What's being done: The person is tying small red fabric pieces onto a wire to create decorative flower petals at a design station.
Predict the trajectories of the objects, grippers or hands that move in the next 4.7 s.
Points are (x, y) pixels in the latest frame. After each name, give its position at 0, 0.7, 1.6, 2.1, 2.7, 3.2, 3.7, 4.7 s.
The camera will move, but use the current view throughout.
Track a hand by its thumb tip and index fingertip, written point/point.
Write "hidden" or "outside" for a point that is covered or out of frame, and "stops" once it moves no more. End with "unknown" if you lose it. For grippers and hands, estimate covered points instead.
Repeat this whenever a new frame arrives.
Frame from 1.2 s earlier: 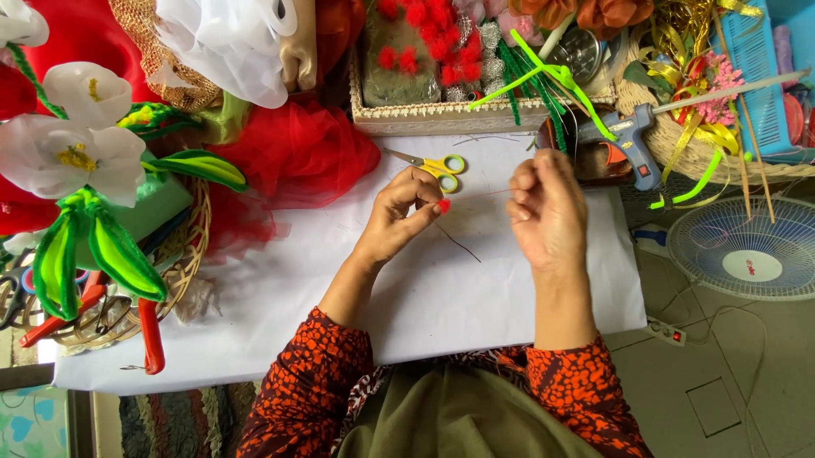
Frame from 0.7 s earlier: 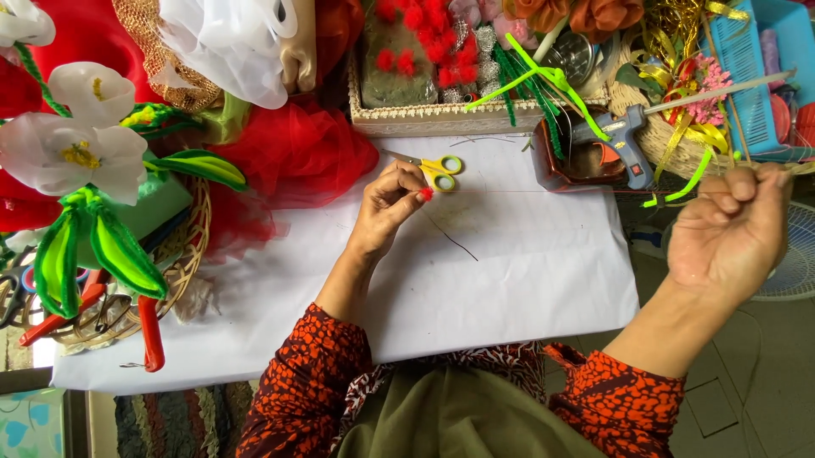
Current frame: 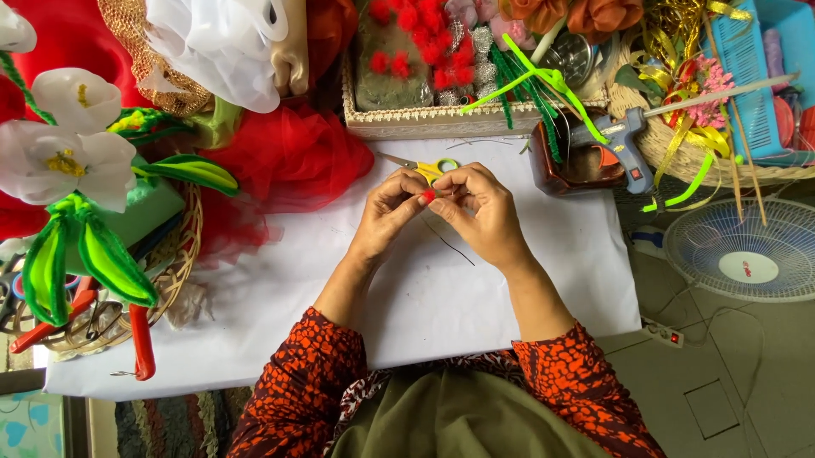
left hand: (429, 197)/(429, 199) (431, 192)/(426, 192) (422, 186)/(423, 184) (419, 186)/(418, 185) (423, 186)/(422, 185) (418, 185)/(418, 187) (419, 189)/(419, 190) (419, 181)/(416, 190)
right hand: (434, 198)/(438, 183) (427, 189)/(427, 188) (437, 185)/(421, 182) (437, 188)/(429, 188) (440, 186)/(433, 186) (433, 188)/(432, 188) (429, 194)/(432, 193) (444, 179)/(445, 171)

